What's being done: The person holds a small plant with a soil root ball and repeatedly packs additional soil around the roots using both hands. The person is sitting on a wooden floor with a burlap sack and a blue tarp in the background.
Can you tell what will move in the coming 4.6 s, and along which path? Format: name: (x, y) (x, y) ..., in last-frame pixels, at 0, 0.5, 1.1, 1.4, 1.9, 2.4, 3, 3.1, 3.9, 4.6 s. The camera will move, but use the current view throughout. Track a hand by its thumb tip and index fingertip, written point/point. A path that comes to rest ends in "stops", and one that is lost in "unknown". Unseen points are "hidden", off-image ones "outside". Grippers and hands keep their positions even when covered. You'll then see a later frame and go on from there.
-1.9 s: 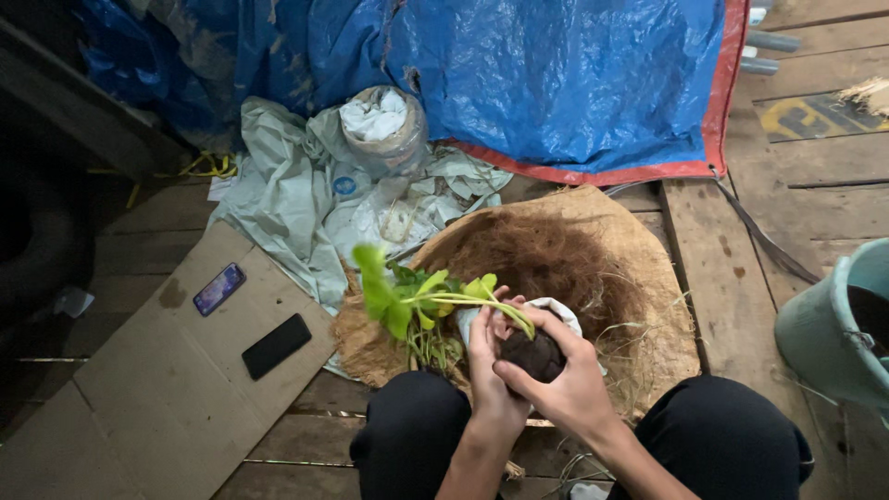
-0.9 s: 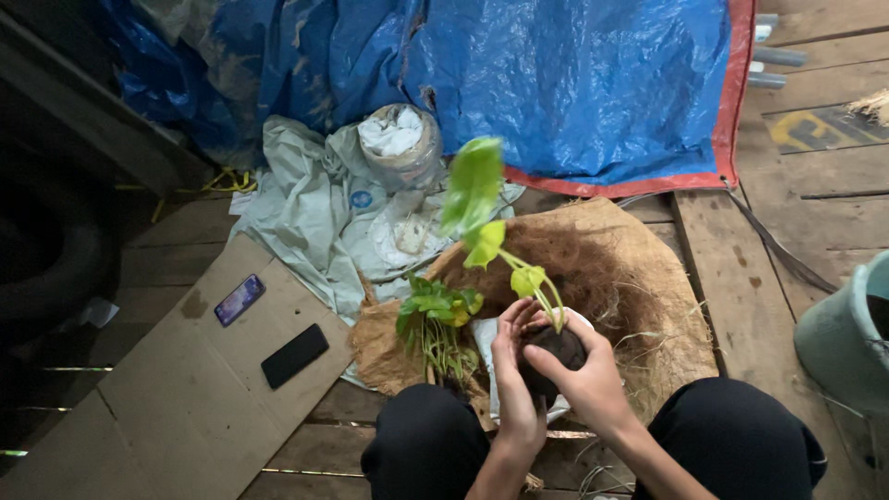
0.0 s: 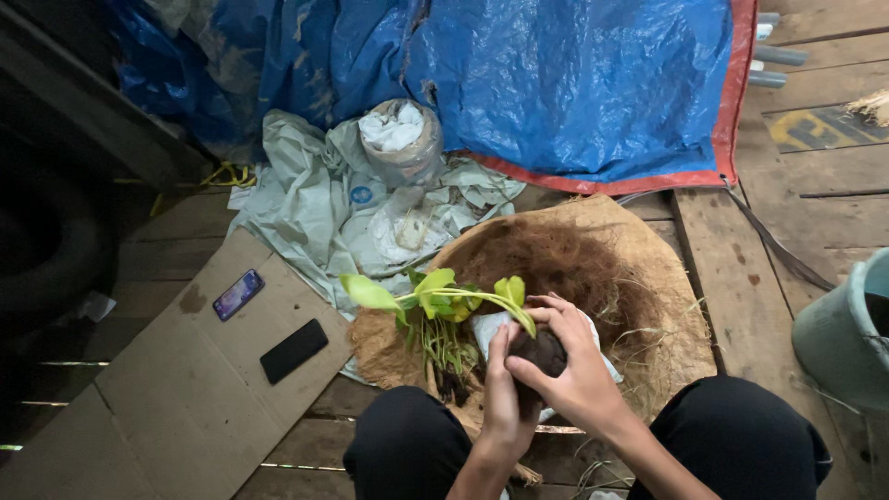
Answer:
small green plant with soil root ball: (536, 353) (512, 352) (522, 339) (529, 343) (521, 359) (513, 366) (505, 362) (506, 361) (506, 349) (533, 306)
left hand: (500, 328)/(538, 317) (482, 329)/(510, 320) (480, 329)/(507, 310) (479, 323)/(514, 304) (465, 318)/(523, 317) (470, 326)/(508, 336) (449, 322)/(506, 333) (450, 322)/(504, 334) (445, 320)/(503, 316) (553, 298)/(543, 274)
right hand: (513, 367)/(527, 319) (524, 378)/(538, 311) (540, 360)/(533, 313) (571, 348)/(533, 324) (566, 351)/(533, 332) (546, 360)/(524, 338) (532, 374)/(520, 337) (531, 371)/(521, 336) (531, 364)/(530, 321) (605, 308)/(581, 298)

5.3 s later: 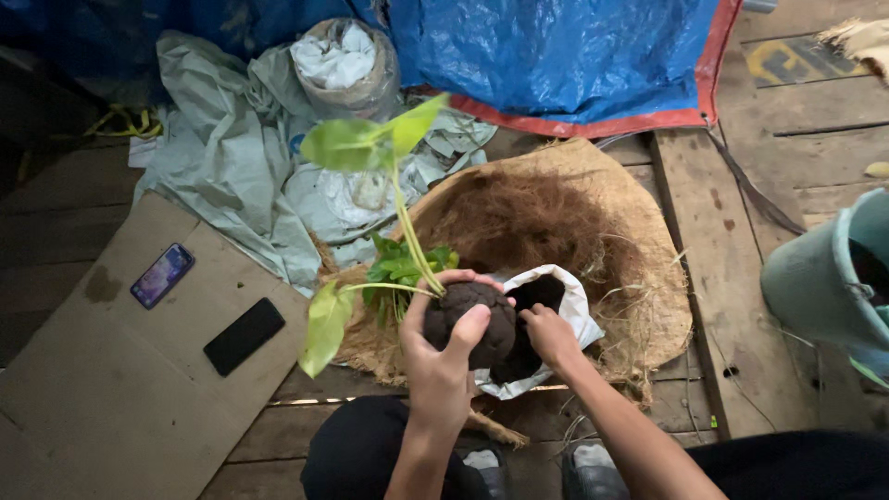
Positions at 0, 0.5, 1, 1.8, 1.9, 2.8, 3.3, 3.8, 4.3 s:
small green plant with soil root ball: (468, 322) (460, 340) (470, 350) (464, 344) (465, 339) (476, 332) (453, 323) (444, 325) (462, 331)
left hand: (484, 310)/(473, 280) (475, 326)/(466, 297) (479, 337)/(470, 308) (478, 331)/(467, 301) (479, 327)/(468, 301) (483, 316)/(479, 289) (447, 306)/(451, 286) (436, 306)/(441, 284) (408, 302)/(461, 287)
right hand: (527, 325)/(520, 315) (548, 334)/(544, 321) (542, 340)/(543, 312) (546, 328)/(564, 292) (550, 324)/(566, 293) (545, 296)/(541, 284) (544, 282)/(529, 274) (539, 300)/(532, 287) (548, 296)/(534, 291)

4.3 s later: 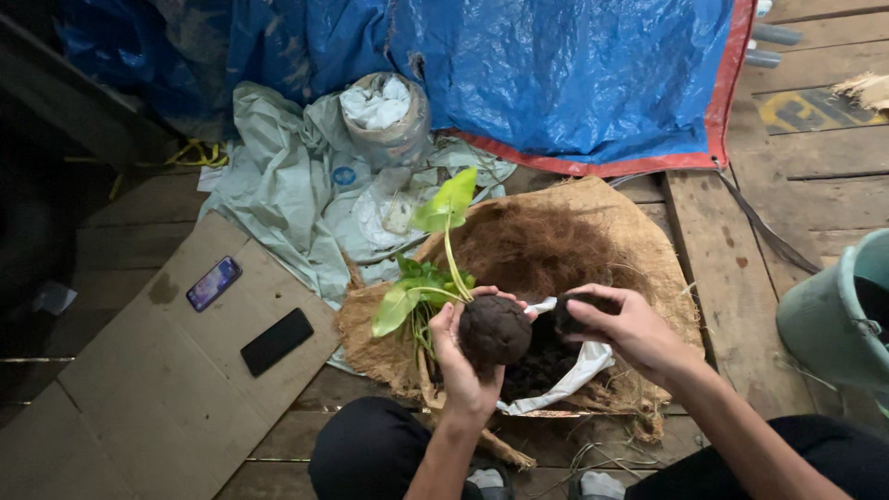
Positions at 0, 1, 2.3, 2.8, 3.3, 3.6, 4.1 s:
small green plant with soil root ball: (493, 331) (499, 326) (506, 339) (502, 352) (505, 350) (511, 349) (511, 329)
left hand: (446, 303)/(493, 292) (461, 299)/(497, 287) (464, 311)/(505, 299) (463, 326)/(503, 312) (463, 325)/(503, 310) (470, 323)/(509, 309) (475, 298)/(511, 287)
right hand: (571, 307)/(557, 304) (566, 329)/(554, 317) (573, 328)/(582, 313) (572, 333)/(580, 316) (582, 330)/(590, 319) (586, 301)/(578, 304) (593, 304)/(574, 302)

